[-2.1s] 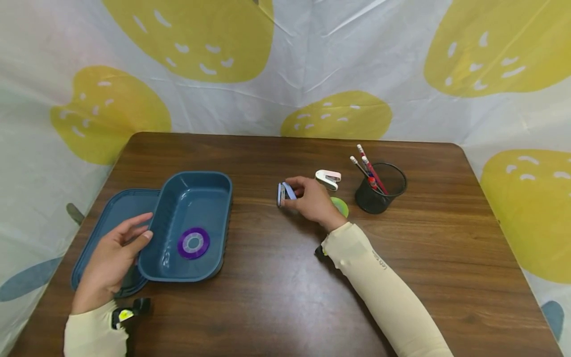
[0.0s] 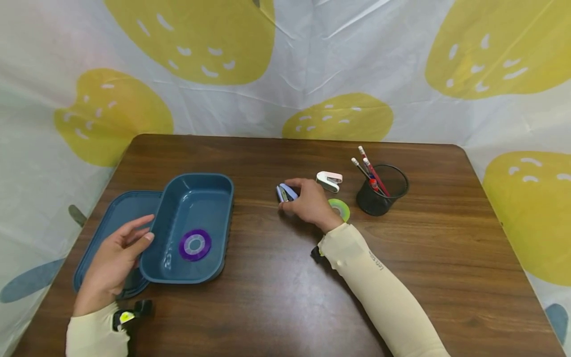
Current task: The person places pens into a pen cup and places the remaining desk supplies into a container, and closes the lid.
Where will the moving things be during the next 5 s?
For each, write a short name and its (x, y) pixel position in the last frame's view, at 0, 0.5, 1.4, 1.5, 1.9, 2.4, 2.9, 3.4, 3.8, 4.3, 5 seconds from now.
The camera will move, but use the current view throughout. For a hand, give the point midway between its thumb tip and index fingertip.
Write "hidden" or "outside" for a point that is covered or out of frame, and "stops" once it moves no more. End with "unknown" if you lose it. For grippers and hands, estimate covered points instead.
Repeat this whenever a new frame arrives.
light blue mini stapler: (286, 192) (284, 188) (270, 186) (266, 186) (251, 190) (231, 196) (214, 200) (200, 203) (195, 202) (208, 223) (208, 223)
right hand: (286, 193) (285, 189) (274, 187) (271, 188) (260, 191) (243, 198) (227, 199) (213, 200) (208, 198) (209, 197) (209, 193)

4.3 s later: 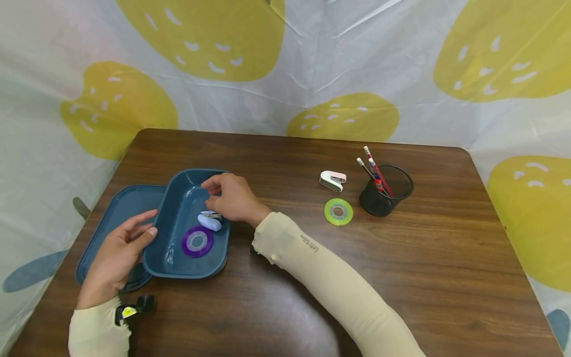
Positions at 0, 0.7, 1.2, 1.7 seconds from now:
right hand: (213, 194) (213, 189) (228, 183) (263, 175)

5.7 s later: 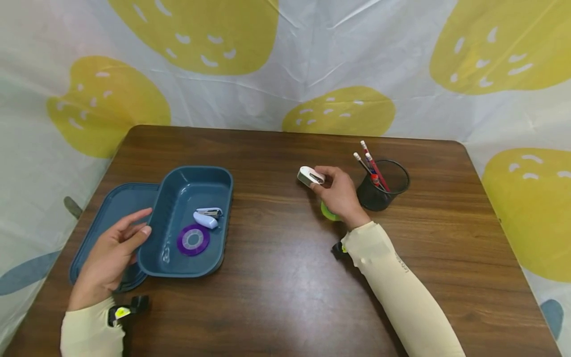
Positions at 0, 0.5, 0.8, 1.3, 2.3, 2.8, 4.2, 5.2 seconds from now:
white and pink mini stapler: (310, 178) (301, 179) (290, 181) (262, 193) (212, 218) (203, 241) (196, 257) (196, 257)
right hand: (315, 178) (306, 180) (296, 181) (270, 192) (225, 218) (210, 232) (224, 219) (266, 198)

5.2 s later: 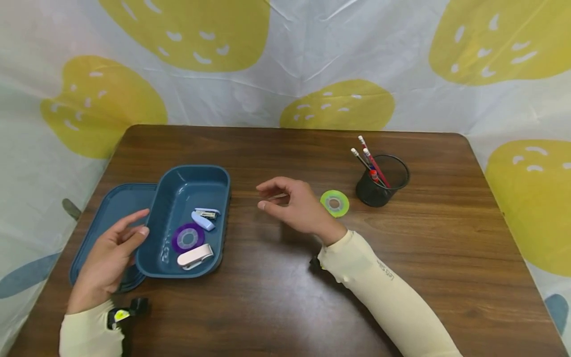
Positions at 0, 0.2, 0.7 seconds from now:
right hand: (263, 197) (272, 193) (289, 190)

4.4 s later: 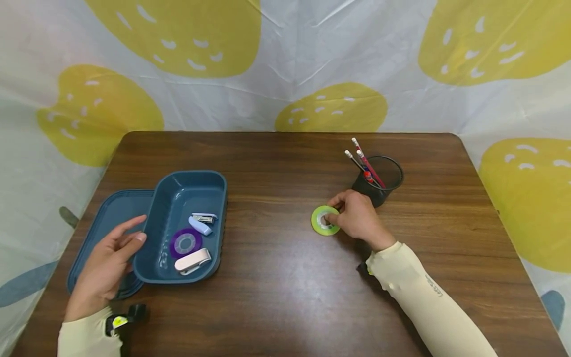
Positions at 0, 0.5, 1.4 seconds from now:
green tape roll: (326, 220) (324, 218) (309, 215)
right hand: (328, 212) (326, 209) (310, 203)

